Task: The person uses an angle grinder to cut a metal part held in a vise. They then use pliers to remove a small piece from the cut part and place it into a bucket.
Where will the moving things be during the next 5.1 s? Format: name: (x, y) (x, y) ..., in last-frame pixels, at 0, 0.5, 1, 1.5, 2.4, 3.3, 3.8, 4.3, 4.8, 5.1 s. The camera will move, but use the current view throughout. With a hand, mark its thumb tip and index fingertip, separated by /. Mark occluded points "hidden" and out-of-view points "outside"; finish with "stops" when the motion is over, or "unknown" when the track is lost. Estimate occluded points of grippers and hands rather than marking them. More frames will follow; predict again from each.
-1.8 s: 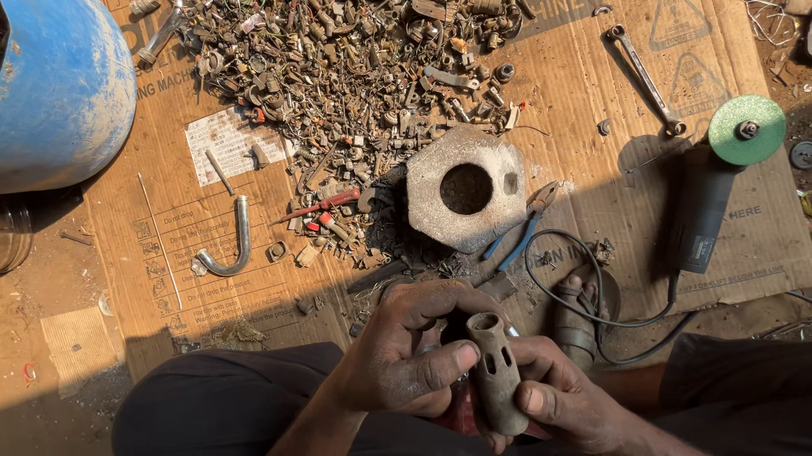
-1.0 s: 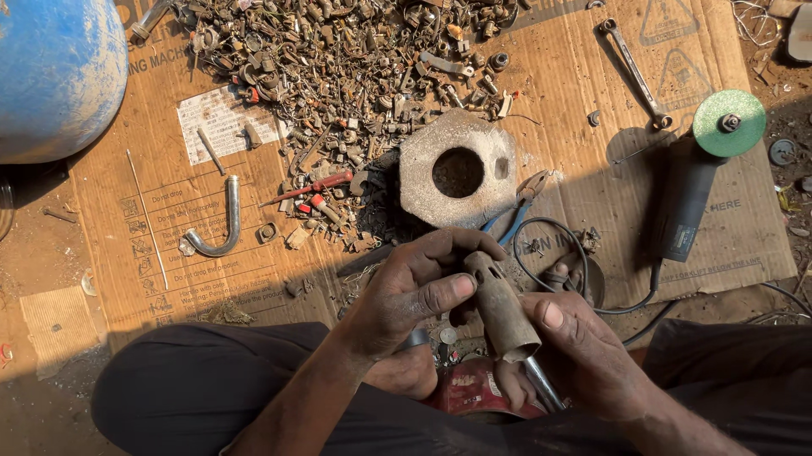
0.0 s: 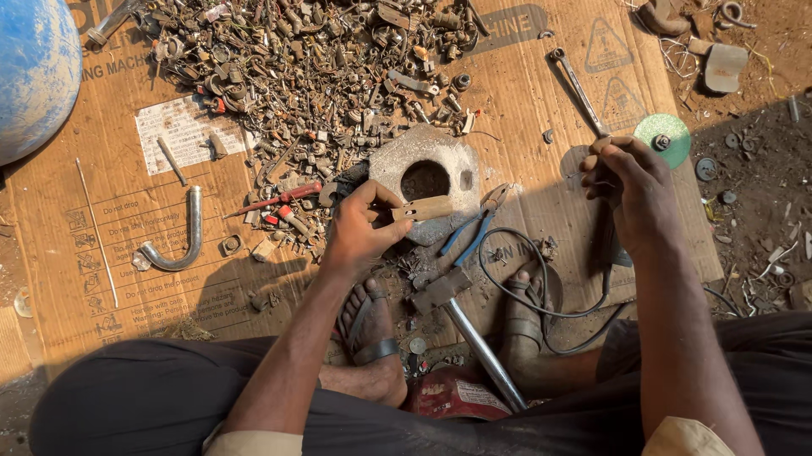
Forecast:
slotted metal tube: (422, 209) (417, 213) (411, 203) (413, 213) (417, 231) (405, 227) (418, 226) (423, 224) stops
angle grinder with green disc: (641, 184) (625, 173) (589, 158) (745, 144) (560, 224) (482, 267) (494, 267) (501, 263) (499, 259) (494, 265)
left hand: (411, 225)/(397, 208) (414, 226)/(408, 212) (408, 199)/(406, 186) (444, 250)/(441, 218) (532, 326)/(531, 287) (407, 227)/(411, 212) (418, 233)/(413, 221) (424, 227)/(422, 212) (419, 225)/(421, 213) (412, 222)/(421, 220)
right hand: (606, 145)/(596, 145) (586, 190)/(635, 191) (576, 140)/(576, 149) outside/(754, 84) (550, 222)/(539, 217) (463, 271)/(486, 240) (476, 270)/(497, 241) (483, 263)/(507, 239) (480, 262)/(506, 232) (476, 268)/(499, 239)

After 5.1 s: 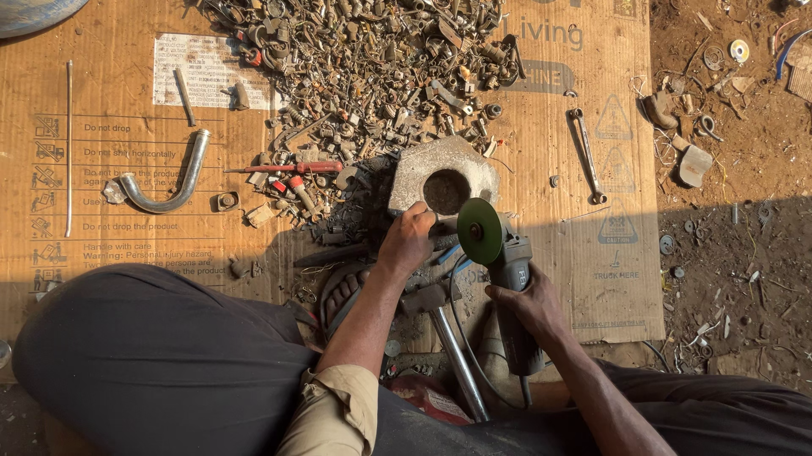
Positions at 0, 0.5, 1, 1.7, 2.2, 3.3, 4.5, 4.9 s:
slotted metal tube: (444, 228) (444, 231) (442, 215) (462, 205) (664, 218) (475, 230) (457, 220) (452, 222)
angle grinder with green disc: (510, 289) (508, 288) (517, 278) (537, 268) (561, 259) (554, 273) (517, 284) (513, 285)
left hand: (422, 228)/(432, 228) (425, 228)/(436, 223) (434, 239)/(438, 188) (463, 206)/(462, 195) (578, 229)/(608, 184) (472, 227)/(452, 223) (456, 242)/(449, 190) (451, 238)/(447, 191)
right hand: (482, 290)/(505, 266) (479, 287)/(503, 263) (492, 278)/(511, 261) (518, 265)/(529, 257) (545, 258)/(552, 253) (538, 272)/(547, 258) (495, 283)/(520, 266) (489, 284)/(510, 266)

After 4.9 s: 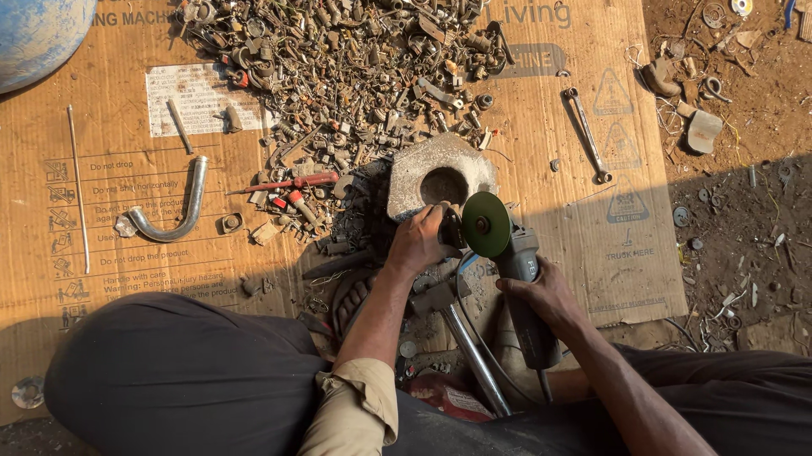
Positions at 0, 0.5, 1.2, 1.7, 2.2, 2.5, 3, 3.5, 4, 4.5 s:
left hand: (456, 242)/(447, 197) (440, 238)/(447, 197) (456, 236)/(448, 205) (458, 233)/(449, 194) (453, 238)/(448, 199) (450, 232)/(448, 203) (453, 236)/(448, 195) (431, 226)/(445, 189) stops

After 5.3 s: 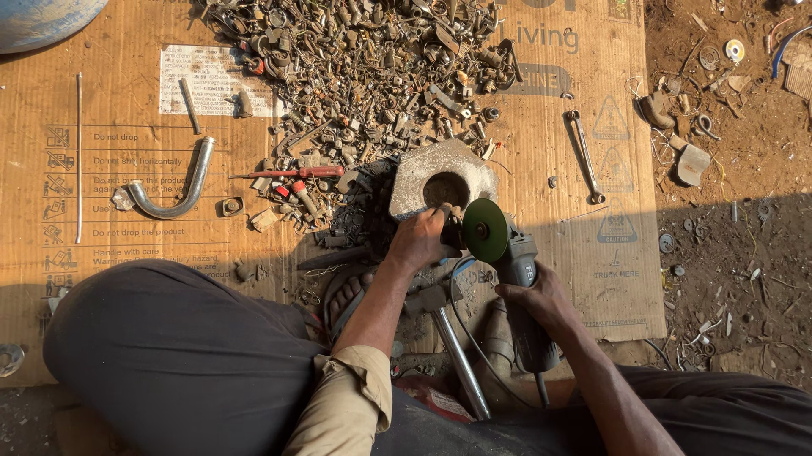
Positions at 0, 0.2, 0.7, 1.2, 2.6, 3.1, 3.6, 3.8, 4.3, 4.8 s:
slotted metal tube: (453, 231) (454, 229) (472, 232) (492, 243) (457, 228) (455, 231) (457, 231) stops
angle grinder with green disc: (519, 286) (525, 278) (584, 252) (620, 266) (531, 286) (528, 289) (528, 288) (528, 288) (528, 290) (532, 284)
left hand: (456, 241)/(452, 193) (466, 249)/(453, 193) (479, 260)/(477, 197) (501, 276)/(495, 210) (447, 225)/(449, 227) (441, 225)/(441, 231) (440, 229)/(439, 229) (444, 230)/(444, 231) (440, 227)/(443, 229) (451, 233)/(453, 216)
right hand: (487, 287)/(506, 263) (499, 276)/(521, 256) (571, 247)/(572, 244) (607, 261)/(609, 253) (498, 285)/(526, 256) (493, 286)/(518, 257) (491, 286)/(518, 257) (493, 288)/(518, 259) (493, 290)/(520, 261) (498, 282)/(521, 259)

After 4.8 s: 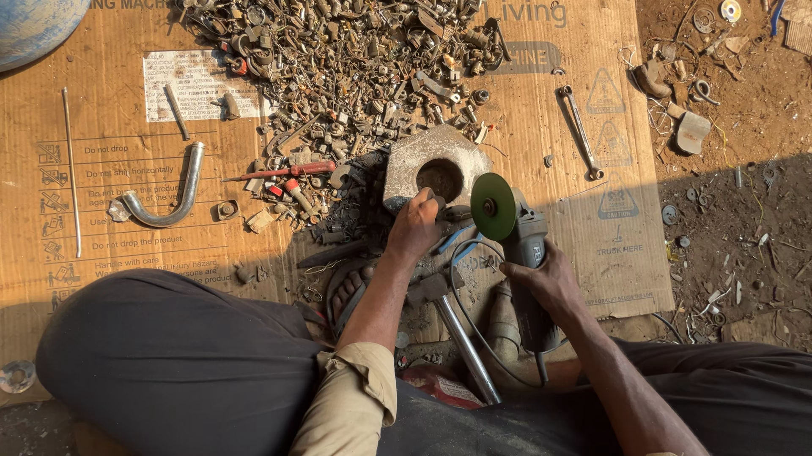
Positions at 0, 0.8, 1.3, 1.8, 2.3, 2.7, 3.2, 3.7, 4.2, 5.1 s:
slotted metal tube: (453, 213) (449, 217) (450, 219) (451, 219) (447, 225) (453, 260) (467, 366) (468, 258) (492, 186) (473, 185)
angle grinder with green disc: (525, 265) (518, 272) (517, 272) (517, 274) (544, 264) (608, 319) (705, 450) (743, 334) (699, 224) (669, 222)
left hand: (444, 219)/(444, 203) (432, 215)/(440, 210) (436, 213)/(440, 215) (433, 210)/(440, 214) (433, 205)/(430, 191) (438, 255)/(427, 251) (456, 330)/(443, 322) (459, 291)/(455, 276) (499, 202)/(494, 196) (486, 181)/(490, 164)
right hand: (491, 265)/(514, 240) (481, 271)/(508, 242) (482, 273)/(508, 245) (480, 275)/(506, 246) (520, 264)/(535, 248) (597, 319)/(580, 306) outside/(668, 408) (736, 339)/(704, 308) (699, 220)/(675, 211) (661, 221)/(644, 217)

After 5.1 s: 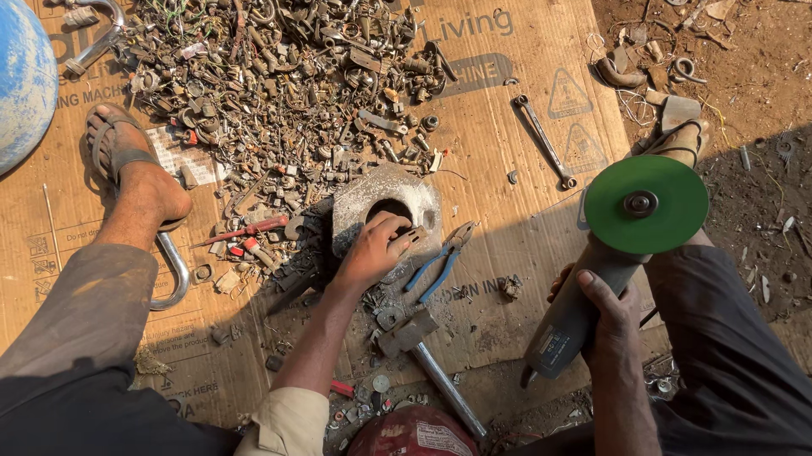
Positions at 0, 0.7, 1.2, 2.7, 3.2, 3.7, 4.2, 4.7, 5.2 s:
slotted metal tube: (406, 241) (424, 251) (418, 242) (424, 226) stops
angle grinder with green disc: (596, 276) (575, 283) (566, 286) (570, 280) (560, 292) (562, 300) (554, 294) (541, 289) (535, 288)
blue-handled pliers: (440, 260) (440, 260) (440, 260) (444, 251) (446, 313) (367, 290) (362, 277) (385, 271) (391, 261)
left hand: (409, 241)/(413, 221) (423, 263)/(414, 250) (425, 258)/(409, 227) (433, 295)/(431, 269) (417, 360)/(429, 345) (374, 328)/(367, 338) (346, 336)/(351, 327) (354, 321)/(359, 316) (360, 301)/(368, 287)
right hand: (581, 280)/(575, 267) (560, 286)/(558, 274) (550, 288)/(555, 275) (558, 281)/(557, 271) (546, 293)/(548, 277) (545, 302)/(551, 285) (537, 299)/(554, 276) (523, 293)/(537, 274) (517, 298)/(536, 275)

